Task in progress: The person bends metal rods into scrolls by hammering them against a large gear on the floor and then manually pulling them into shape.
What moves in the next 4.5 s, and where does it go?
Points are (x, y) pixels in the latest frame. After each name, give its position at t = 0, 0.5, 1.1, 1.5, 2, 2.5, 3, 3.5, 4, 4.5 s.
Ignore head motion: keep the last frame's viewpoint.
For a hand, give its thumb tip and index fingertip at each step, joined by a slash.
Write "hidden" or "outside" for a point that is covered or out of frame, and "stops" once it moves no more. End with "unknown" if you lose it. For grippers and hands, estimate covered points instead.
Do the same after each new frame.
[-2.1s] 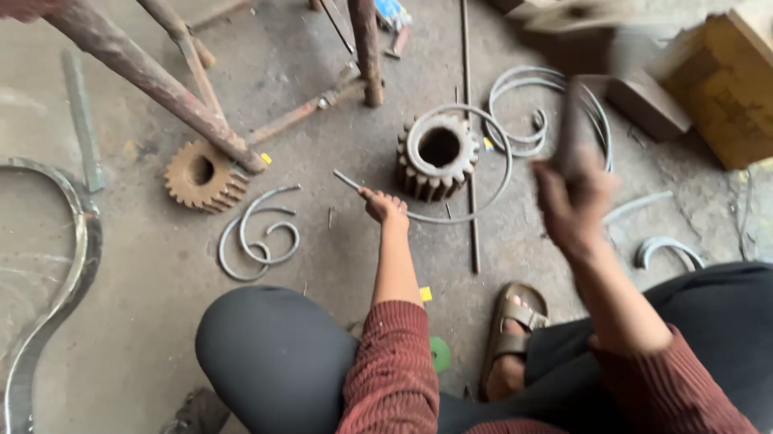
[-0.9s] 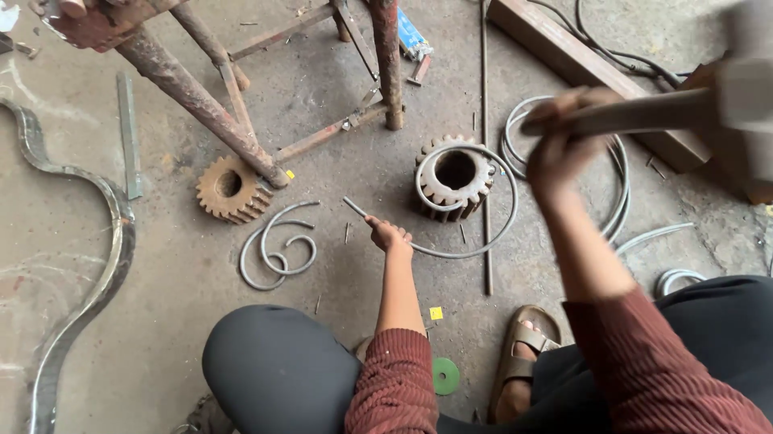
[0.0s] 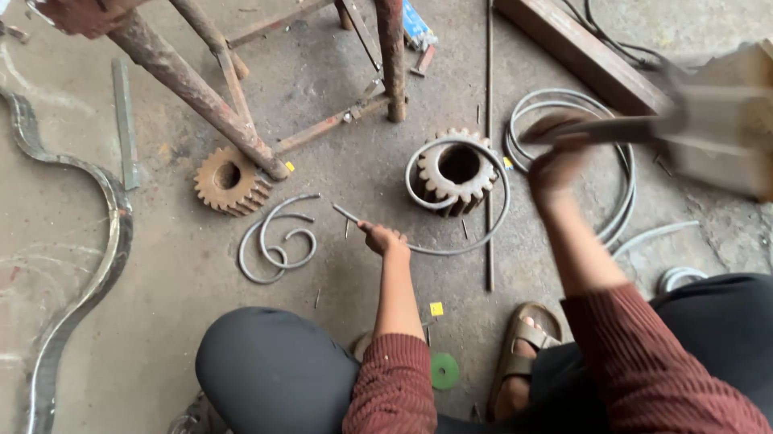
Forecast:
steel-handled hammer: (658, 127) (662, 43) (548, 84) (716, 157) (726, 75) (511, 198) (499, 249) (460, 285) stops
curled metal scroll rod: (490, 154) (489, 154) (472, 145) (484, 143) (481, 144) (478, 147) (505, 178) (508, 181) stops
left hand: (357, 222)/(379, 237) (356, 225)/(381, 234) (346, 227)/(372, 224) (356, 225)/(382, 224) (357, 227)/(376, 224) (357, 227)/(373, 223) (413, 173)/(416, 173) (412, 183)/(416, 185) (405, 187)/(409, 182) (402, 189)/(405, 183)
right hand: (549, 144)/(549, 129) (634, 102)/(601, 120) (533, 147)/(529, 174) (636, 157)/(605, 132) (684, 117)/(643, 114) (506, 231)/(516, 244) (481, 268)/(487, 280) (462, 309)/(468, 318) (468, 316)/(474, 323) (466, 317)/(471, 323)

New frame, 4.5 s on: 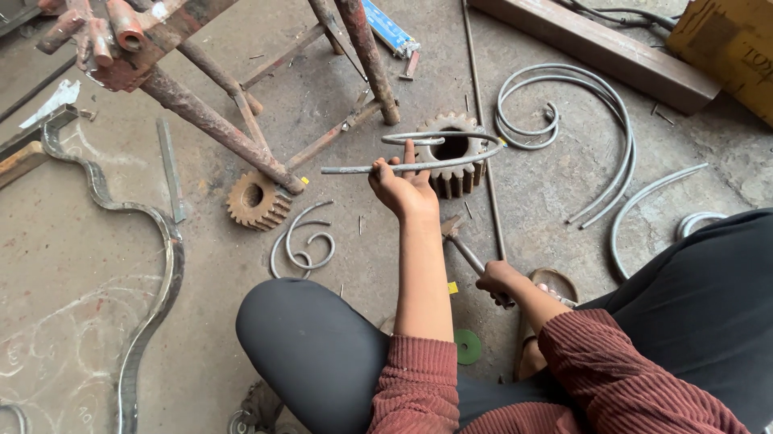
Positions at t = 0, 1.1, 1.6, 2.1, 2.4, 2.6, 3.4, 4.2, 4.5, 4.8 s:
steel-handled hammer: (466, 253) (472, 255) (478, 275) (478, 275) (478, 275) (478, 275) (478, 275) (449, 274) (453, 192) (579, 58)
curled metal scroll rod: (477, 135) (470, 137) (479, 138) (500, 136) (492, 140) (482, 153) (470, 132) (474, 133) (476, 133) (469, 134)
left hand: (378, 164)/(382, 159) (365, 172)/(363, 171) (375, 182)/(376, 187) (455, 237)/(453, 230) (430, 169)/(408, 160) (408, 177)/(405, 186) (393, 182)/(407, 194) (404, 183)/(419, 194) stops
right hand: (484, 283)/(491, 288) (487, 285)/(496, 290) (484, 183)/(456, 193) (518, 197)/(503, 205) (530, 200)/(523, 203) (521, 202)/(515, 202) (487, 182)/(483, 185) (442, 283)/(446, 295) (447, 219)/(458, 220) (505, 79)/(502, 77)

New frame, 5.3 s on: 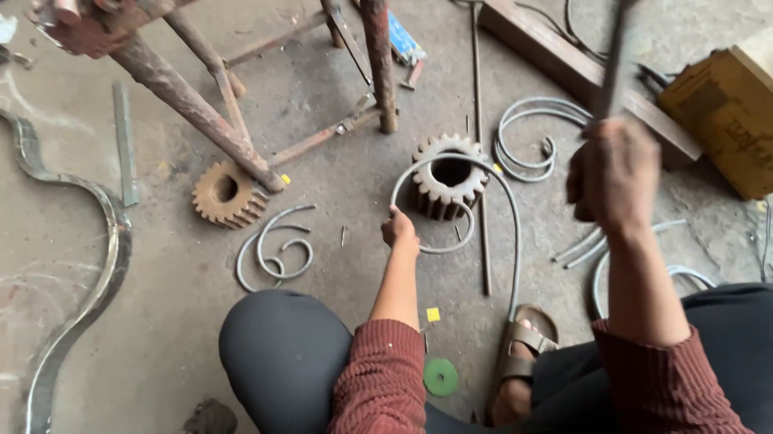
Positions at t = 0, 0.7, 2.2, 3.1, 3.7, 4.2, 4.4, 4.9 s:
steel-handled hammer: (618, 60) (593, 96) (543, 107) (479, 294) (462, 334) stops
curled metal scroll rod: (469, 158) (462, 166) (431, 164) (428, 158) (449, 181) stops
left hand: (393, 207)/(406, 222) (384, 217)/(396, 225) (362, 232)/(382, 236) (377, 218)/(392, 216) (444, 214)/(451, 207) (443, 212)/(450, 205) (444, 213)/(453, 207) (414, 203)/(447, 216)
right hand: (612, 122)/(592, 143) (583, 158)/(567, 177) (543, 175)/(546, 185) (469, 325)/(470, 342) (447, 341)/(451, 348) stops

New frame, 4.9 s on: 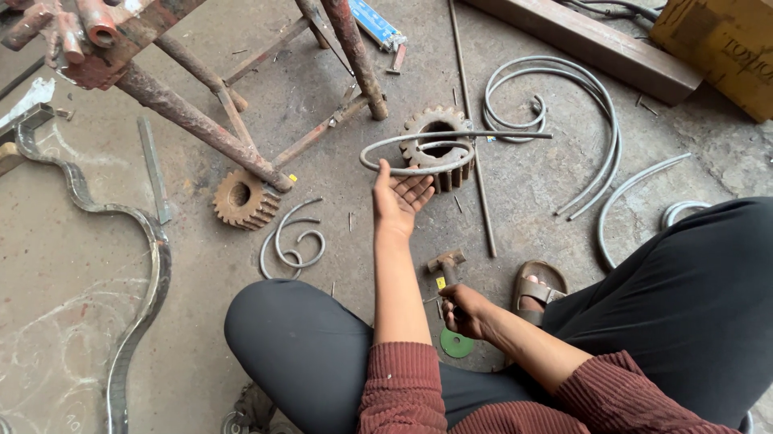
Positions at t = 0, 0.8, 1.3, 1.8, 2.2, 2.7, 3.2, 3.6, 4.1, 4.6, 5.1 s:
steel-handled hammer: (452, 280) (583, 49) (529, 16) (484, 41) (469, 119) (460, 146) (456, 165) (486, 251) (473, 242) stops
curled metal scroll rod: (408, 137) (408, 130) (420, 147) (411, 144) (406, 144) (392, 147) (379, 145) (391, 154) (381, 154) stops
left hand: (380, 161)/(414, 168) (374, 197)/(387, 213) (396, 192)/(406, 209) (388, 197)/(402, 207) (379, 199)/(394, 211) (362, 212)/(381, 220) (355, 217)/(374, 223) (377, 180)/(392, 180) (374, 180)/(403, 172) (364, 194)/(383, 181) (368, 191)/(386, 179)
right hand: (443, 292)/(447, 298) (563, 141)/(553, 130) (492, 73)/(488, 83) (488, 102)/(494, 120) (474, 149)/(486, 157) (470, 173)/(486, 179) (462, 194)/(480, 205) (475, 260)/(477, 269) (456, 262)/(460, 267) stops

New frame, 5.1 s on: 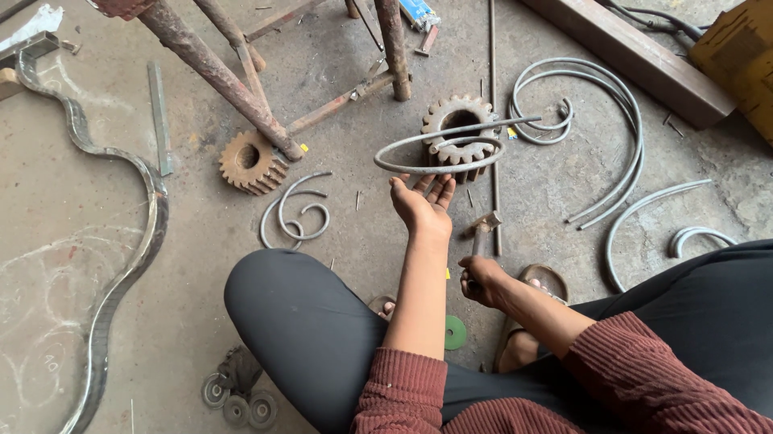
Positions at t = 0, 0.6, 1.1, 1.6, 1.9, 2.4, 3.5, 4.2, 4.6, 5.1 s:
steel-handled hammer: (481, 244) (482, 244) (481, 244) (481, 244) (481, 244) (456, 270) (462, 273) (462, 273) (439, 265) (466, 236)
curled metal scroll rod: (408, 141) (409, 140) (409, 141) (409, 141) (408, 141) (407, 141) (436, 230) (494, 89) (449, 121) (450, 121)
left hand: (392, 180)/(411, 171) (401, 177)/(413, 171) (401, 178)/(414, 172) (402, 177)/(411, 175) (404, 177)/(411, 174) (405, 178)/(419, 173) (408, 202)/(429, 211) (350, 195)/(375, 206) (362, 211)/(375, 216) (371, 215)/(386, 223)
right hand: (461, 261)/(464, 266) (462, 261)/(465, 266) (462, 262)/(466, 267) (461, 262)/(464, 267) (462, 263)/(464, 268) (469, 283)/(470, 274) (533, 158)/(527, 157) (617, 119)/(610, 125) (460, 293)/(455, 268) (471, 255)/(475, 267)

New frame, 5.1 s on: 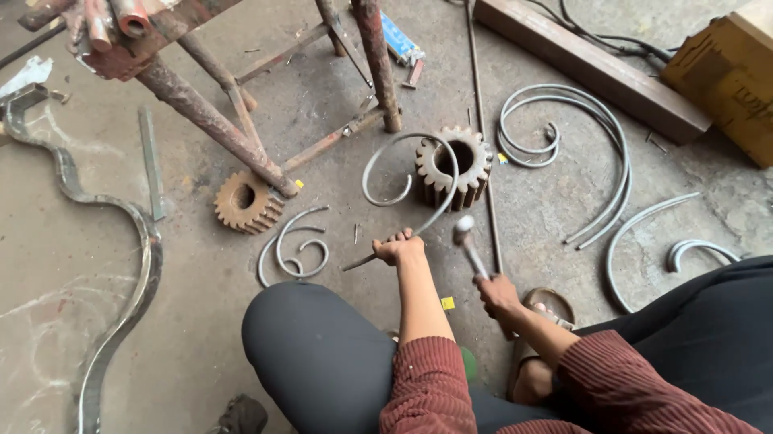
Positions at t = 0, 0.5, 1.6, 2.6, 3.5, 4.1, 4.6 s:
steel-handled hammer: (473, 258) (553, 82) (475, 252) (470, 249) (480, 246) (497, 249) (604, 54)
curled metal scroll rod: (447, 147) (445, 139) (461, 143) (481, 163) (506, 144) (484, 156) (457, 147)
left hand: (375, 241)/(390, 248) (372, 234)/(382, 237) (405, 190)/(408, 186) (374, 191)/(385, 191) (411, 181)/(406, 169) (362, 224)/(393, 230) (352, 237)/(380, 242)
right hand: (476, 276)/(481, 288) (536, 136)/(517, 150) (463, 268)/(475, 287) (463, 271)/(471, 279) (463, 266)/(472, 276) (483, 262)/(492, 268) (585, 121)/(557, 118)

